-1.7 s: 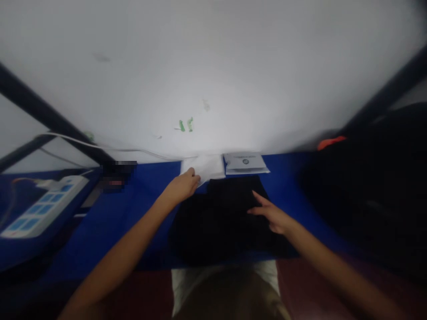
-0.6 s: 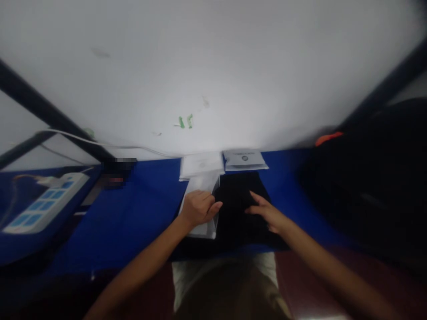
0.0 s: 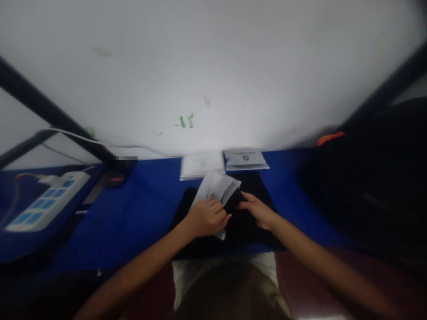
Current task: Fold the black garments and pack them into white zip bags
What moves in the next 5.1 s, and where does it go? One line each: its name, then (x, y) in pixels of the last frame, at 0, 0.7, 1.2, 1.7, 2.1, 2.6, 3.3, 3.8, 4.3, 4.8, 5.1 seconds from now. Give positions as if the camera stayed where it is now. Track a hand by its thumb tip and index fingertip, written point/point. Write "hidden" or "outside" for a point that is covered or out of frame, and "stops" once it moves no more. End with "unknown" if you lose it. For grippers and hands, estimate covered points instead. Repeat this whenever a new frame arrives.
white zip bag: (215, 197) (214, 199) (221, 203) (225, 209) (239, 190) (234, 188) (232, 185) (228, 189) (240, 163) (244, 156) (244, 156)
left hand: (229, 216)/(219, 219) (228, 228)/(225, 227) (219, 207)/(216, 195) (214, 190)/(218, 190) (217, 199)/(222, 199) (220, 199)/(218, 206) (220, 197)/(215, 205) (215, 198)/(210, 207) (215, 209)/(214, 216) (207, 260)/(209, 242) (200, 252)/(208, 244)
right hand: (237, 208)/(228, 195) (227, 202)/(226, 181) (226, 205)/(228, 182) (224, 198)/(217, 198) (247, 180)/(236, 182) (241, 203)/(240, 198) (235, 204)/(234, 205) (245, 202)/(241, 187) (250, 170)/(235, 154) (233, 171)/(234, 155) (233, 170)/(235, 155)

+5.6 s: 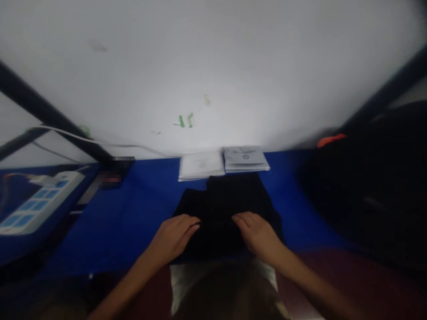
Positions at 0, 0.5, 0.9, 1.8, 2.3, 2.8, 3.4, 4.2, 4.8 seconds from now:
black garment: (223, 227) (229, 226) (228, 216) (229, 216) (229, 220) (227, 220) (247, 216) (242, 202) (240, 204)
left hand: (196, 229)/(201, 224) (189, 218)/(189, 214) (199, 193)/(197, 188) (210, 191)/(212, 189) (191, 215)/(190, 210) (192, 208)/(189, 202) (230, 203)/(225, 196) (235, 187)/(228, 172) (195, 174)/(199, 172)
right hand: (245, 229)/(232, 220) (273, 209)/(270, 206) (257, 186)/(257, 177) (269, 187)/(265, 185) (270, 213)/(269, 215) (218, 222)/(217, 203) (272, 197)/(271, 195) (251, 212)/(236, 194) (247, 215)/(238, 194)

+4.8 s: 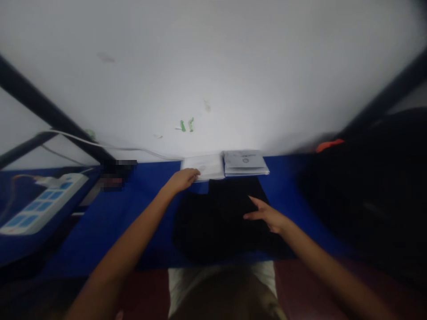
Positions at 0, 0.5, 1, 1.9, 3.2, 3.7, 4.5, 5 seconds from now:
white zip bag: (203, 166) (203, 166) (195, 208) (206, 207) (214, 206) (219, 211) (238, 192) (237, 195)
black garment: (239, 208) (240, 207) (231, 204) (228, 213) (229, 201) hidden hidden hidden
left hand: (196, 177)/(200, 176) (192, 183)/(201, 176) (209, 204)/(202, 210) (225, 226)/(216, 229) (228, 227)/(229, 217) (213, 196)/(214, 191) (227, 213)/(228, 222) (226, 208)/(222, 218)
right hand: (245, 219)/(237, 198) (249, 217)/(243, 198) (239, 217)/(234, 197) (225, 212)/(219, 201) (221, 215)/(226, 187) (225, 207)/(222, 200) (252, 184)/(240, 184) (233, 223)/(228, 214)

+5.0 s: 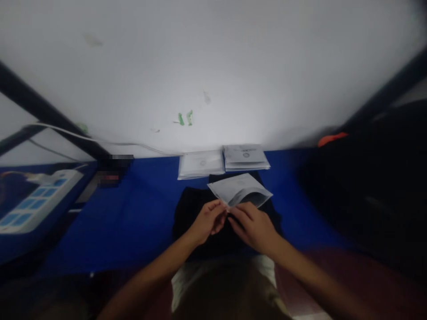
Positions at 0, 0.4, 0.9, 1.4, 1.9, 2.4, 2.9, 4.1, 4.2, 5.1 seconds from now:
white zip bag: (240, 190) (238, 188) (233, 187) (227, 187) (245, 154) stops
left hand: (227, 204)/(224, 214) (229, 203)/(224, 212) (218, 197)/(210, 207) (221, 199)/(219, 210) (216, 234)/(216, 232) (206, 263)/(215, 237) (196, 245)/(205, 241) (191, 201)/(190, 197) (192, 198)/(190, 193) (217, 200)/(221, 198)
right hand: (235, 219)/(230, 210) (236, 213)/(229, 211) (263, 198)/(264, 201) (247, 195)/(232, 182) (249, 162)/(242, 148) (233, 172)/(232, 155) (228, 223)/(224, 199) (264, 189)/(263, 186) (261, 187)/(260, 183) (273, 196)/(267, 194)

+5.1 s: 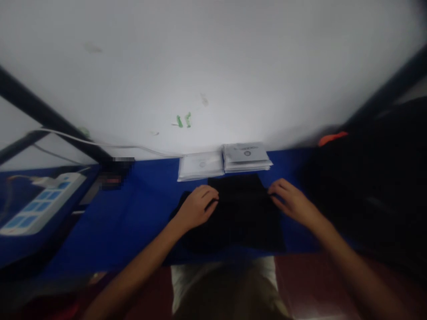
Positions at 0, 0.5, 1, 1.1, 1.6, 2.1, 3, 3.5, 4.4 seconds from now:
white zip bag: (201, 165) (201, 165) (201, 165) (201, 165) (201, 165) (201, 165) (204, 160) (192, 222) (209, 195)
black garment: (232, 220) (229, 219) (235, 220) (239, 219) (252, 217) (252, 205) (247, 212) (234, 215) (228, 212)
left hand: (216, 201)/(219, 199) (184, 209)/(179, 201) (197, 208)/(195, 197) (209, 211)/(208, 198) (235, 205)/(228, 195) (250, 207)/(245, 183) (194, 176)/(201, 168) (214, 207)/(206, 214) (216, 229)/(210, 228)
right hand: (272, 197)/(266, 195) (266, 210)/(265, 210) (205, 222)/(205, 197) (209, 212)/(205, 197) (275, 207)/(276, 205) (257, 216)/(243, 186) (250, 219)/(246, 203) (235, 225)/(229, 208) (229, 211)/(226, 202)

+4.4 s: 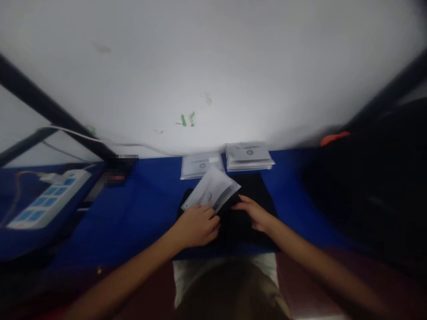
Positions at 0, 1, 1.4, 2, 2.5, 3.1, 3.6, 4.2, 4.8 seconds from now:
white zip bag: (212, 193) (214, 198) (223, 197) (243, 185) (239, 189) (236, 185) (229, 188) (249, 151) (249, 150)
black garment: (230, 210) (230, 192) hidden hidden hidden hidden hidden hidden hidden
left hand: (219, 226)/(212, 224) (235, 227)/(235, 219) (212, 188)/(213, 183) (223, 195)/(227, 198) (227, 198)/(221, 209) (224, 196)/(215, 208) (227, 201)/(222, 214) (227, 236)/(225, 206) (211, 254)/(212, 236)
right hand: (232, 209)/(228, 199) (220, 204)/(227, 176) (233, 192)/(229, 183) (254, 176)/(241, 177) (244, 210)/(242, 203) (248, 203)/(249, 206) (246, 197)/(235, 182) (252, 157)/(245, 142) (237, 180)/(235, 161)

